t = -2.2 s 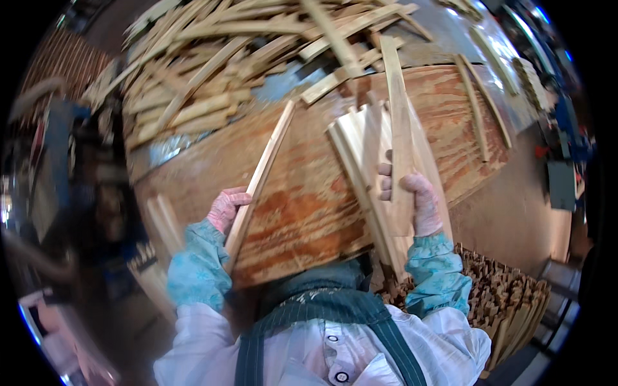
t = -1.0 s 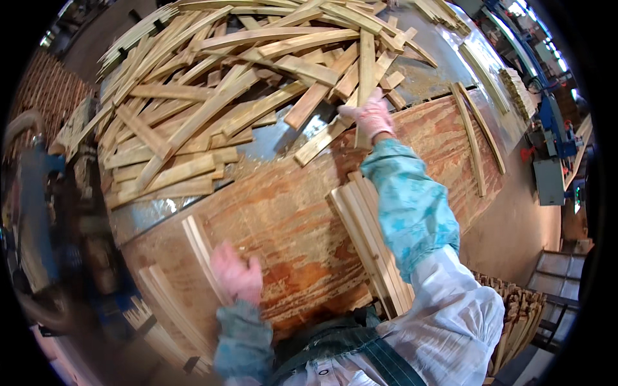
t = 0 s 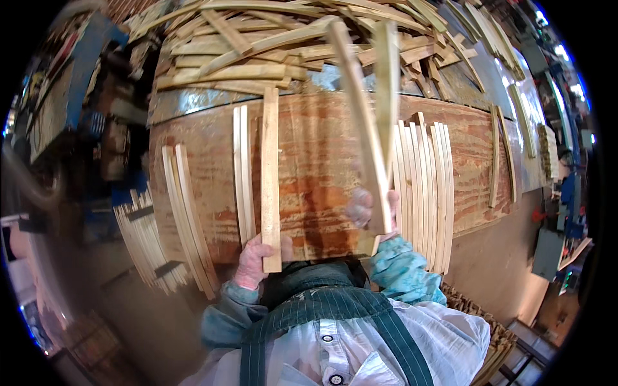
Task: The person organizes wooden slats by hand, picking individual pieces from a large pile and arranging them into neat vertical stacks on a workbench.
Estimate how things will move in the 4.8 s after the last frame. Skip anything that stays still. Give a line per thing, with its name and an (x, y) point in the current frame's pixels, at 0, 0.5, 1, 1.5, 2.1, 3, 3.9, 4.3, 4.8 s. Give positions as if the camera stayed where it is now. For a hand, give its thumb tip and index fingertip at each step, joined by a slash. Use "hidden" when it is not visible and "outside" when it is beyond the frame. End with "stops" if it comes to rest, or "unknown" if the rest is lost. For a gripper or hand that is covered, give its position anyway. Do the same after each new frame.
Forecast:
pale wooden slat: (270, 179) (253, 176) (253, 176) (253, 176) (253, 176) hidden hidden hidden hidden
yellowish wooden slat: (385, 121) (309, 200) (325, 195) (263, 167) (185, 195) (192, 199) stops
pale wooden slat: (362, 125) (302, 178) (264, 171) (263, 180) (263, 180) hidden hidden hidden hidden
tan wooden slat: hidden hidden hidden (264, 37) (290, 36) (287, 132) (230, 175) hidden hidden
tan wooden slat: hidden hidden hidden (220, 33) (220, 33) (220, 33) (220, 33) (219, 25) (209, 73)
left hand: (271, 251)/(281, 231) (282, 232)/(260, 210) (272, 234)/(258, 221) (247, 215)/(236, 206) (201, 205)/(179, 190) (250, 253)/(237, 236) (228, 148)/(222, 139) (235, 120)/(230, 111) (228, 111)/(232, 110)
right hand: (396, 195)/(355, 169) (316, 240)/(309, 235) (345, 232)/(331, 230) (298, 131)/(299, 107) (275, 46)/(281, 55) (323, 169)/(316, 174) (252, 58)/(252, 56) (227, 61)/(240, 44) (270, 82)/(277, 79)

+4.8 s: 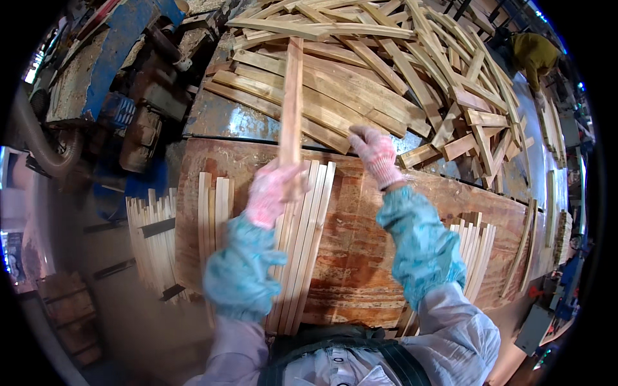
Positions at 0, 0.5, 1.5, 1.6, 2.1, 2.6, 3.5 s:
tan wooden slat: (291, 116) (270, 226) hidden hidden hidden hidden hidden
tan wooden slat: (280, 97) (298, 110) (263, 135) (255, 148) (262, 204) (263, 197) (263, 197)
curved wooden slat: hidden hidden (283, 109) (283, 109) (299, 97) (235, 164) (246, 224)
curved wooden slat: hidden hidden (306, 96) (306, 96) (306, 96) (313, 98) (257, 190)
left hand: (296, 164)/(298, 160) (264, 302)/(254, 287) (264, 192)/(275, 174) (274, 161)/(287, 159) (261, 264)/(243, 246) (255, 222)/(245, 207) (224, 194)/(226, 152)
right hand: (348, 137)/(353, 132) (359, 140)/(355, 136) (297, 155)/(294, 146) (303, 155)/(309, 140) (358, 130)/(362, 120) (369, 138)/(382, 108) (351, 215)/(342, 187)

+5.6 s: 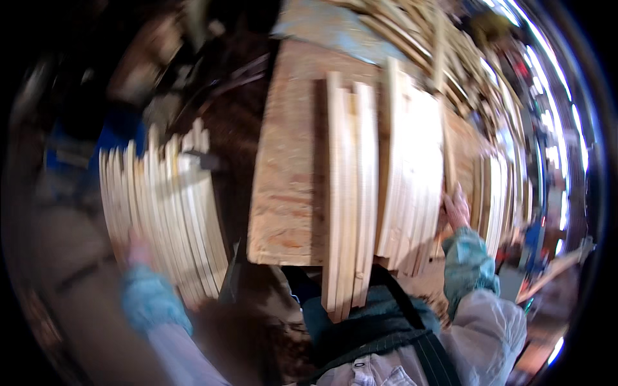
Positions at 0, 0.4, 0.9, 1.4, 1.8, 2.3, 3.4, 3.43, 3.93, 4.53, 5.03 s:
curved wooden slat: (448, 150) (452, 156) (443, 166) (436, 194) (430, 187) hidden hidden hidden hidden hidden hidden
bundle of pale wooden slats: (413, 174) (413, 174) (413, 174) (413, 174) (410, 178) (423, 163) (413, 219) (416, 219) (444, 224) (454, 228) (468, 228)
left hand: (145, 246)/(139, 237) (138, 256)/(133, 252) (139, 236)/(135, 234) (155, 240)/(127, 214) (397, 234)/(381, 187) (400, 211)/(375, 171) (389, 234)/(365, 212) (389, 232)/(364, 210) (424, 233)/(408, 204) (438, 237)/(426, 203) (453, 258)/(437, 233)
right hand: (446, 197)/(459, 184) (449, 210)/(449, 196) (437, 233)/(430, 222) (429, 225)/(442, 210) (405, 221)/(430, 186) (429, 212)/(448, 187) (437, 222)/(429, 236) (439, 224)/(432, 232) (452, 246)/(453, 240) (492, 252)/(491, 251) (498, 232)/(494, 236)

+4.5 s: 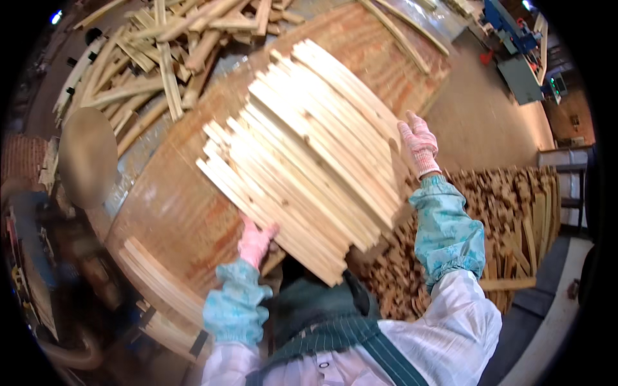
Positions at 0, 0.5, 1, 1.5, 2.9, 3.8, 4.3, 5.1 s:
bundle of pale wooden slats: (285, 198) (324, 159) (301, 144) stops
pale wooden slat: (168, 72) (168, 72) (148, 52) (146, 56) (171, 379) (160, 349) (146, 362) hidden
pinkish wooden slat: hidden (189, 21) (189, 21) (183, 20) (203, 198) (201, 192) (188, 242) (177, 251)
knotty wooden slat: hidden hidden hidden hidden hidden hidden (192, 131) (204, 173)
left hand: (274, 227)/(241, 210) (330, 212)/(300, 196) (183, 122)/(172, 115) (179, 118)/(166, 106) outside (188, 348)/(187, 351) (209, 290)/(202, 277) (230, 286)/(206, 287)
right hand: (398, 136)/(405, 127) (403, 84)/(409, 88) (260, 32)/(269, 19) (187, 38)/(175, 31) (217, 211)/(229, 203) (236, 210)/(241, 208) (212, 245)/(215, 238) (232, 227)/(216, 207)

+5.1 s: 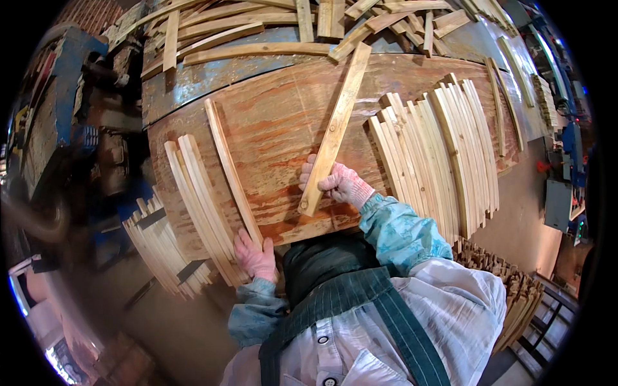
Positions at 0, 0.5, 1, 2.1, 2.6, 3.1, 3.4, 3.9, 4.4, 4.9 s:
pinkish wooden slat: (232, 174) (216, 156) stops
knotty wooden slat: (336, 125) (261, 132) (266, 115) (123, 277) (147, 251) (137, 254) hidden hidden hidden hidden
tan wooden slat: hidden hidden hidden (254, 104) (289, 121) (277, 126) (255, 140) (234, 163) (224, 152) (224, 152)
pale wooden slat: hidden hidden hidden (333, 37) (333, 37) (333, 37) (333, 37) (333, 37) (304, 79) (234, 155)
reddish wooden slat: hidden hidden hidden hidden hidden hidden hidden (397, 12) (397, 12) (413, 10)
left hand: (268, 233)/(243, 222) (270, 146)/(276, 144) (266, 137)/(256, 120) (155, 298)/(155, 294) (159, 272)/(155, 272) (155, 263)/(146, 264) (142, 257)/(132, 250) (267, 213)/(247, 207) (289, 125)/(283, 115) (249, 196)/(229, 180)
right hand: (321, 184)/(309, 157) (299, 126)/(301, 137) (294, 154)/(291, 138) (300, 150)/(304, 122) (319, 153)/(322, 133) (314, 161)/(314, 141) (282, 176)/(286, 154) (327, 100)/(339, 80) (308, 132)/(306, 127) (381, 24)/(390, 31)

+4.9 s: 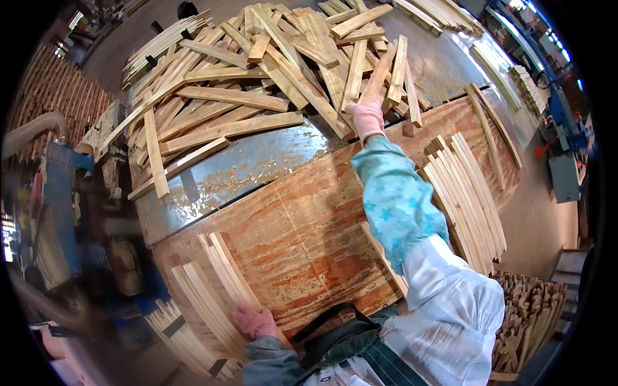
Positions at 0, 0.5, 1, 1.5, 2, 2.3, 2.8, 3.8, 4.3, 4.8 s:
reddish wooden slat: (379, 75) (267, 209) (230, 272) (230, 272) (230, 272) hidden hidden hidden hidden hidden
tan wooden slat: hidden (277, 102) (260, 137) (255, 233) (258, 241) (239, 276) (239, 276) hidden hidden hidden
long curved wooden slat: hidden hidden (261, 68) (270, 76) (321, 144) (284, 218) (308, 240) (263, 273) (278, 282) (270, 265)
yellowish wooden slat: hidden hidden hidden (243, 82) (310, 109) (275, 195) (265, 220) hidden outside hidden
pale wooden slat: hidden hidden hidden hidden (321, 97) (312, 228) (312, 228) hidden hidden hidden
left hand: (260, 310)/(238, 299) (294, 244)/(281, 234) (264, 279)/(232, 276) (253, 285)/(289, 258) (287, 285)/(268, 278) (281, 307)/(254, 299) (293, 277)/(284, 269) outside outside outside
right hand: (348, 103)/(359, 105) (321, 230)/(316, 217) (276, 172)/(274, 185) (271, 133)/(284, 98) (344, 183)/(333, 179) (335, 288)/(319, 278) (347, 293)/(348, 269) (290, 309)/(282, 288) (285, 312)/(285, 299) (306, 275)/(305, 259)

